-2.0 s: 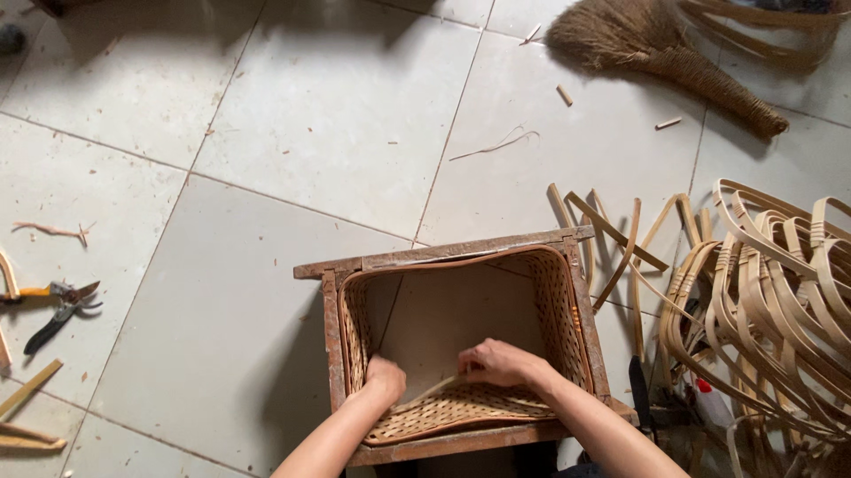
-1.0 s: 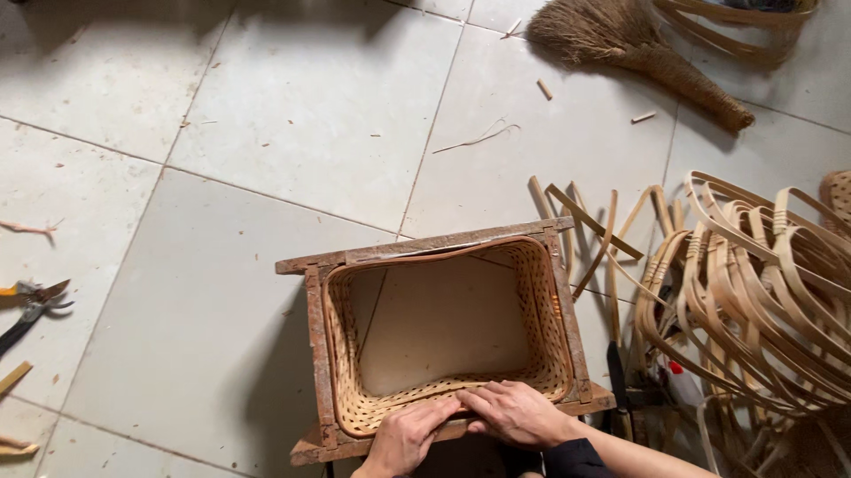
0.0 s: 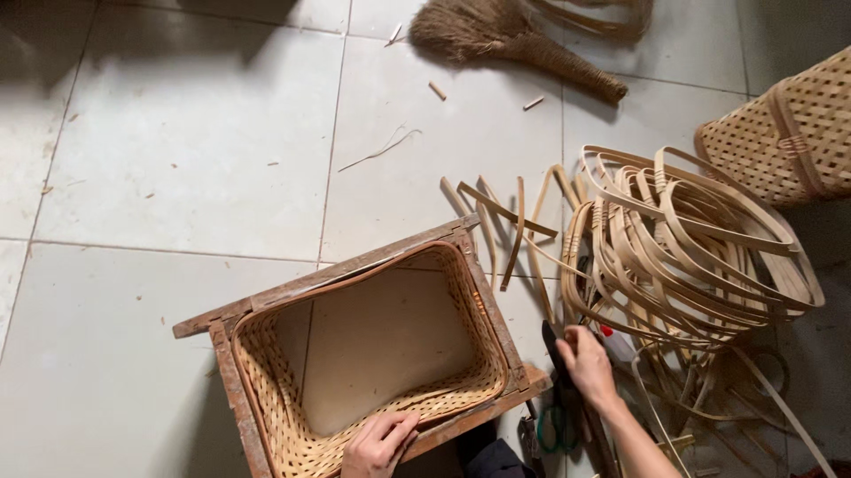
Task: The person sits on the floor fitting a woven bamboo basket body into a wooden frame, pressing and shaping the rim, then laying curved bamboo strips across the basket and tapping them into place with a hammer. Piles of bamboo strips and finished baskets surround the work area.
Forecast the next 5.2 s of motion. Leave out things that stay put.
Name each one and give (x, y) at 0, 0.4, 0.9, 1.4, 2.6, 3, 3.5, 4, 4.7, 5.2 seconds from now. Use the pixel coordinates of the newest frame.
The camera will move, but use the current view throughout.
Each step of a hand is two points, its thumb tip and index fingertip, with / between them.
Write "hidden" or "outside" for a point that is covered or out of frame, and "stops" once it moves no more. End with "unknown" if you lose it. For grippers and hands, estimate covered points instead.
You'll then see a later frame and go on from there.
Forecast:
woven bamboo basket body: (370, 358) (368, 357) (370, 357) (373, 358) (377, 355) (378, 353) (385, 349) (383, 346) (373, 353) (371, 346)
black-bladed knife with wooden handle: (572, 386) (568, 380) (591, 396) (599, 398) (574, 396) (573, 393) (576, 370) (548, 309) (546, 288) (532, 380)
left hand: (415, 432)/(415, 413) (410, 428)/(413, 410) (412, 429)/(414, 410) (416, 427)/(415, 412) (416, 426)/(419, 411) (417, 429)/(419, 411) (391, 439)/(394, 421) (357, 309)/(352, 290) (354, 263)/(352, 251) (341, 314)/(339, 287)
right hand: (554, 334)/(566, 323) (544, 344)/(545, 342) (516, 413)/(498, 368) (519, 414)/(493, 378) (528, 361)/(532, 387) (533, 361)/(537, 385) (566, 327)/(544, 337) (514, 289)/(515, 296) (526, 250)/(525, 259) (649, 266)/(636, 266)

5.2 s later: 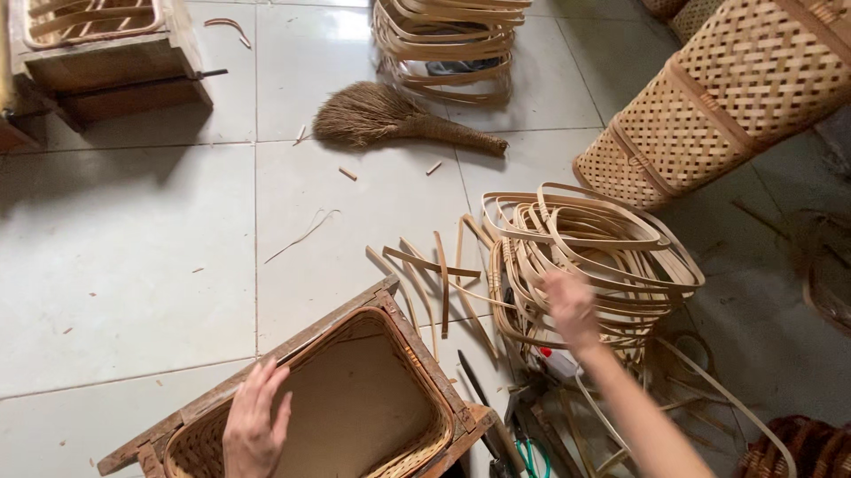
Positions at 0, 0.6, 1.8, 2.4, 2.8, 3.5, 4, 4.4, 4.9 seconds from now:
bamboo rim hoop: (574, 222) (580, 237) (354, 377) (339, 375) (335, 393) (336, 392) (338, 397) (333, 389) (337, 380)
left hand: (289, 396)/(281, 368) (363, 425)/(358, 395) outside outside outside outside outside outside outside
right hand: (551, 280)/(543, 282) (527, 294)/(532, 296) outside outside (373, 323)/(370, 308) (388, 295)/(396, 293) (404, 322)/(415, 305) (461, 407)/(436, 390) (455, 398)/(441, 388)

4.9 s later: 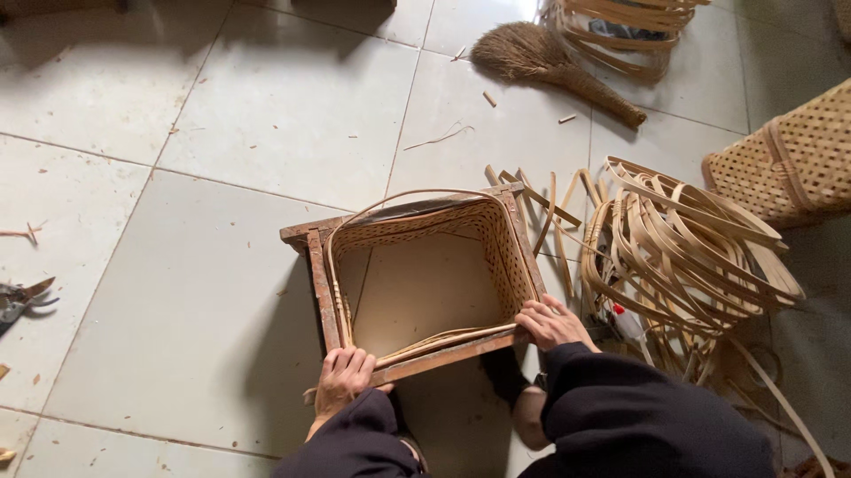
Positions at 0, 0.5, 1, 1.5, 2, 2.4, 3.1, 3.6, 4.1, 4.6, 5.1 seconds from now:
bamboo rim hoop: (432, 276) (433, 265) (427, 277) (427, 293) (428, 307) (431, 310) (439, 313) (433, 311) (432, 310) (438, 305) (426, 309)
left hand: (392, 383)/(371, 358) (397, 376)/(372, 353) (387, 381)/(369, 359) (387, 392)/(365, 375) (323, 266)/(309, 267) (327, 266)/(300, 270) (331, 268)/(299, 273) (343, 263)/(326, 262) (428, 235)/(435, 226) (432, 226)/(439, 225) (433, 255)/(433, 253)
right hand: (527, 330)/(518, 316) (472, 336)/(471, 323) (493, 352)/(476, 327) (412, 203)/(409, 196) (421, 227)/(422, 223) (428, 236)/(427, 233) (434, 250)/(431, 244) (432, 238)/(423, 236) (493, 237)/(504, 222) (538, 269)/(538, 261) (524, 262)/(525, 260)

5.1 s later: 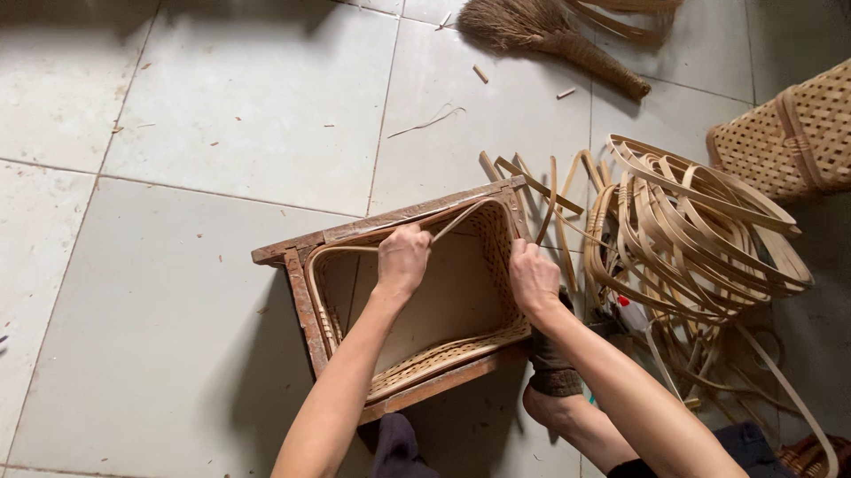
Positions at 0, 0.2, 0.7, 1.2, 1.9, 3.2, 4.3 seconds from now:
bamboo rim hoop: (419, 301) (418, 304) (422, 304) (420, 300) (432, 257) outside outside
bamboo rim hoop: (705, 187) (705, 187) (705, 187) (705, 187) (705, 187) (711, 187) (459, 251)
left hand: (425, 251)/(425, 249) (427, 265)/(425, 267) (426, 283)/(430, 260) (423, 281)/(423, 260) (383, 196)/(373, 167) (466, 352)/(472, 338) (341, 333)/(334, 306)
right hand: (522, 254)/(523, 251) (515, 254)/(515, 251) (512, 254)/(514, 251) (513, 246)/(512, 250) (544, 167)/(545, 167) (705, 198)/(700, 194) (525, 272)/(508, 254)

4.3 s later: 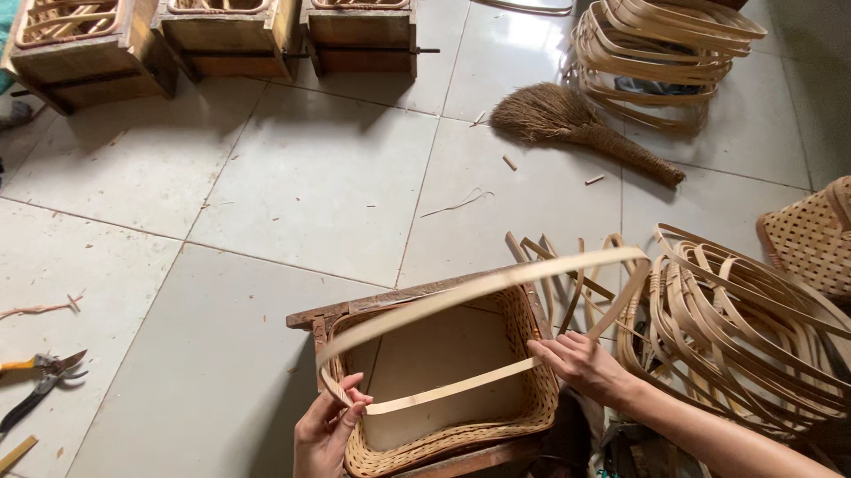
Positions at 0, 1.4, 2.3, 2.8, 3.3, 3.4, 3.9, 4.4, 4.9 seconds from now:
bamboo rim hoop: (481, 332) (429, 285) (467, 349) (451, 344) (449, 351) (449, 354) (436, 354) (443, 362) (437, 356)
left hand: (359, 405)/(357, 377) (329, 379)/(301, 338) (382, 464)/(376, 448) (367, 477)/(375, 449) outside/(373, 464) outside/(373, 468) outside/(372, 473) outside/(373, 468) outside/(376, 463)
right hand: (554, 358)/(535, 338) (518, 353)/(503, 344) (457, 453)/(419, 442) (434, 450)/(420, 446) (474, 337)/(467, 345) (521, 293)/(533, 278) (524, 287)/(520, 292) (535, 312)/(541, 315) (550, 427)/(550, 390)

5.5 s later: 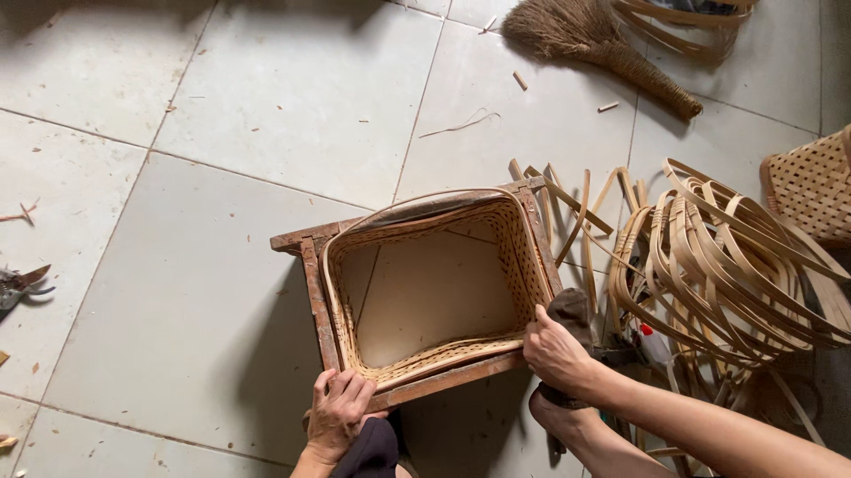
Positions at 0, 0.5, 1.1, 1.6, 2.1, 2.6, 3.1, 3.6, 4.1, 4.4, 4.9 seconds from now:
left hand: (384, 416)/(370, 383) (384, 410)/(370, 383) (327, 251)/(310, 254) (330, 258)/(304, 264) (333, 260)/(302, 266) (412, 244)/(433, 207) (445, 250)/(439, 231) (464, 256)/(445, 231) (431, 238)/(435, 235) (432, 234)/(439, 231) (440, 241)/(443, 239)
right hand: (531, 358)/(548, 337) (435, 206)/(425, 185) (420, 218)/(415, 213) (433, 237)/(423, 233) (440, 242)/(425, 237) (442, 244)/(434, 233) (319, 313)/(329, 284) (331, 306)/(333, 282) (422, 325)/(404, 305) (538, 269)/(548, 257) (547, 258)/(544, 253)

